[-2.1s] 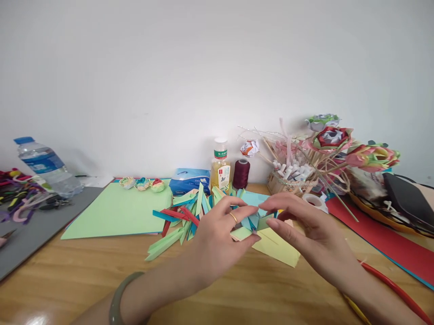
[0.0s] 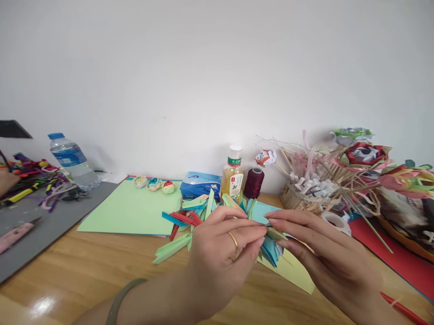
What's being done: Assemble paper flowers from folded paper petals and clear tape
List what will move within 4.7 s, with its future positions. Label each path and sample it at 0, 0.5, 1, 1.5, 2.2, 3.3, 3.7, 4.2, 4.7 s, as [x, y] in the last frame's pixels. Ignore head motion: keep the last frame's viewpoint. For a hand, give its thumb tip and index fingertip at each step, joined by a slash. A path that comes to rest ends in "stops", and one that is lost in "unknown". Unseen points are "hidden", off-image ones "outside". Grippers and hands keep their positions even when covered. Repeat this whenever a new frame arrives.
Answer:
blue and green folded paper flower: [269, 246] [271, 248] [274, 268] [267, 270] [265, 268] [266, 265] [264, 261] [262, 254] [263, 244]
left hand: [262, 234]/[276, 236] [272, 239]/[264, 246] [267, 246]/[263, 248] [270, 253]/[258, 249] [268, 253]/[256, 248] [263, 250]/[256, 242] [261, 244]/[257, 238] [255, 241]/[255, 239] [254, 226]/[262, 228]
right hand: [278, 236]/[265, 224] [275, 242]/[271, 242] [275, 243]/[278, 251] [267, 249]/[271, 257] [266, 247]/[272, 249] [266, 242]/[271, 249] [267, 241]/[272, 249] [273, 239]/[273, 246] [279, 233]/[277, 240]

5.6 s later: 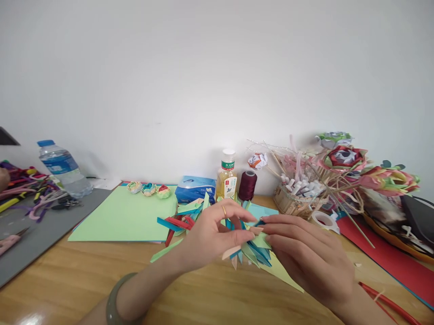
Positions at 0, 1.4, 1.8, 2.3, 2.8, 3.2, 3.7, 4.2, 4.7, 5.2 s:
blue and green folded paper flower: [253, 246] [245, 236] [246, 239] [248, 239] [249, 230] [248, 230] [249, 231] [250, 229] [250, 230] [254, 234]
left hand: [253, 232]/[255, 225] [248, 222]/[252, 222] [245, 230]/[255, 229] [250, 227]/[254, 228] [247, 231]/[252, 237] [247, 230]/[248, 237] [246, 226]/[243, 234] [247, 224]/[242, 229] [248, 225]/[246, 230] [252, 221]/[242, 222]
right hand: [273, 238]/[262, 245] [253, 231]/[258, 232] [250, 229]/[253, 237] [251, 231]/[256, 235] [259, 222]/[263, 235] [263, 221]/[269, 236] [264, 220]/[268, 235] [260, 226]/[270, 232] [258, 226]/[264, 232] [266, 226]/[256, 220]

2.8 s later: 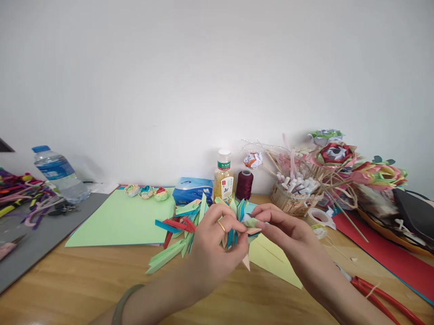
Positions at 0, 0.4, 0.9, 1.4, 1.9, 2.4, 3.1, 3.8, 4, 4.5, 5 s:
blue and green folded paper flower: [243, 228] [242, 228] [243, 229] [244, 227] [244, 228] [248, 232] [246, 231] [248, 241] [245, 235] [246, 235] [247, 230]
left hand: [242, 230]/[247, 236] [242, 229]/[243, 235] [240, 225]/[237, 233] [241, 223]/[237, 228] [243, 224]/[240, 229] [246, 220]/[237, 221] [245, 217]/[236, 220] [242, 221]/[245, 221] [251, 235]/[253, 216] [248, 231]/[246, 225] [247, 236]/[255, 235]
right hand: [253, 220]/[257, 232] [257, 219]/[263, 234] [257, 218]/[262, 233] [254, 224]/[264, 230] [253, 225]/[259, 230] [260, 224]/[250, 218] [255, 244]/[240, 220] [256, 225]/[247, 220] [259, 227]/[249, 215] [259, 229]/[256, 228] [273, 234]/[262, 244]

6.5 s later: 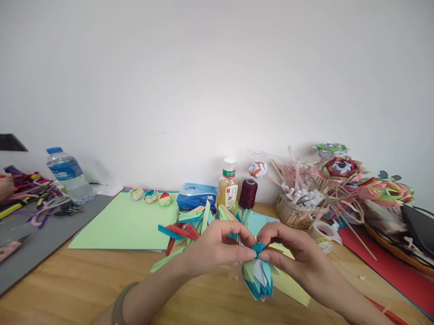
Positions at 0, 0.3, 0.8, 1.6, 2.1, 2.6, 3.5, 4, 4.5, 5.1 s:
blue and green folded paper flower: [256, 271] [252, 266] [257, 273] [255, 269] [251, 265] [251, 262] [251, 253] [247, 248] [245, 250] [262, 267]
left hand: [258, 255]/[254, 249] [256, 245]/[248, 243] [253, 247]/[254, 244] [256, 257]/[248, 245] [250, 249]/[243, 244] [250, 248]/[244, 243] [243, 246]/[257, 228] [244, 236]/[250, 234] [238, 235]/[241, 236] [259, 270]/[253, 267]
right hand: [255, 251]/[260, 252] [253, 248]/[259, 247] [258, 256]/[266, 250] [256, 252]/[261, 253] [248, 249]/[261, 254] [256, 249]/[256, 249] [259, 254]/[259, 245] [257, 246]/[255, 239] [257, 251]/[250, 254] [357, 263]/[343, 258]

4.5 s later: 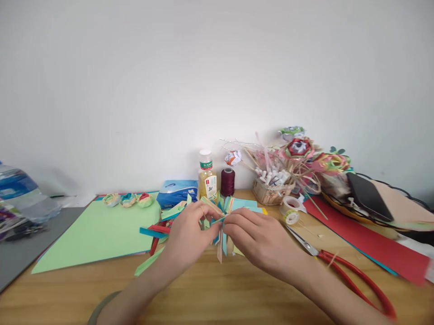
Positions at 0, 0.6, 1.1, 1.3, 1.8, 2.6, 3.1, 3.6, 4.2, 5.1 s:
blue and green folded paper flower: [224, 234] [241, 245] [257, 278] [258, 279] [267, 305] [267, 305] [267, 305] [267, 305] [265, 295] [245, 286]
small clear tape roll with yellow-green core: [292, 218] [292, 218] [292, 218] [295, 223] [316, 237] outside outside outside outside outside
left hand: [216, 221]/[219, 222] [237, 248]/[232, 247] [253, 279]/[256, 282] [250, 274]/[251, 276] [269, 266]/[273, 266] outside outside outside outside/[288, 282] [241, 291]/[259, 292]
right hand: [231, 232]/[227, 236] [315, 225]/[305, 223] [304, 221]/[298, 221] [297, 222]/[296, 221] [313, 229]/[309, 233] [333, 305]/[343, 324] outside outside/[317, 319] [346, 301]/[339, 309] outside

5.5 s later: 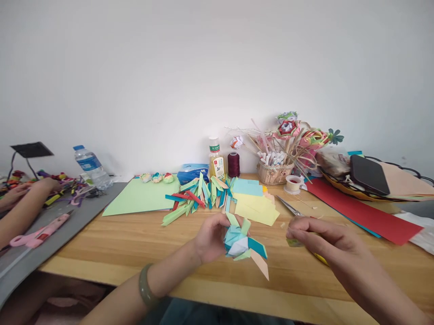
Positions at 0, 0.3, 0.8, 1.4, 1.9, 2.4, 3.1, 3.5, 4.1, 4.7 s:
blue and green folded paper flower: [240, 242] [241, 240] [246, 218] [254, 225] [247, 229] [244, 223] [232, 211] [231, 209] [239, 217] [251, 222]
small clear tape roll with yellow-green core: [295, 240] [293, 242] [301, 268] [291, 273] [285, 269] [283, 279] [268, 267] [275, 273] [275, 291] [281, 267]
left hand: [230, 222]/[239, 227] [230, 223]/[243, 230] [241, 223]/[248, 213] [242, 236]/[244, 205] [245, 248]/[237, 203] [240, 242]/[244, 211] [227, 222]/[235, 199] [230, 219]/[227, 196] [236, 225]/[241, 205] [245, 234]/[246, 209]
right hand: [287, 229]/[290, 243] [284, 230]/[291, 248] [289, 257]/[301, 278] [267, 265]/[273, 285] [262, 270]/[268, 289] [259, 273]/[265, 295] [262, 254]/[263, 269] [276, 262]/[274, 277] [282, 287]/[275, 305] [289, 243]/[283, 258]

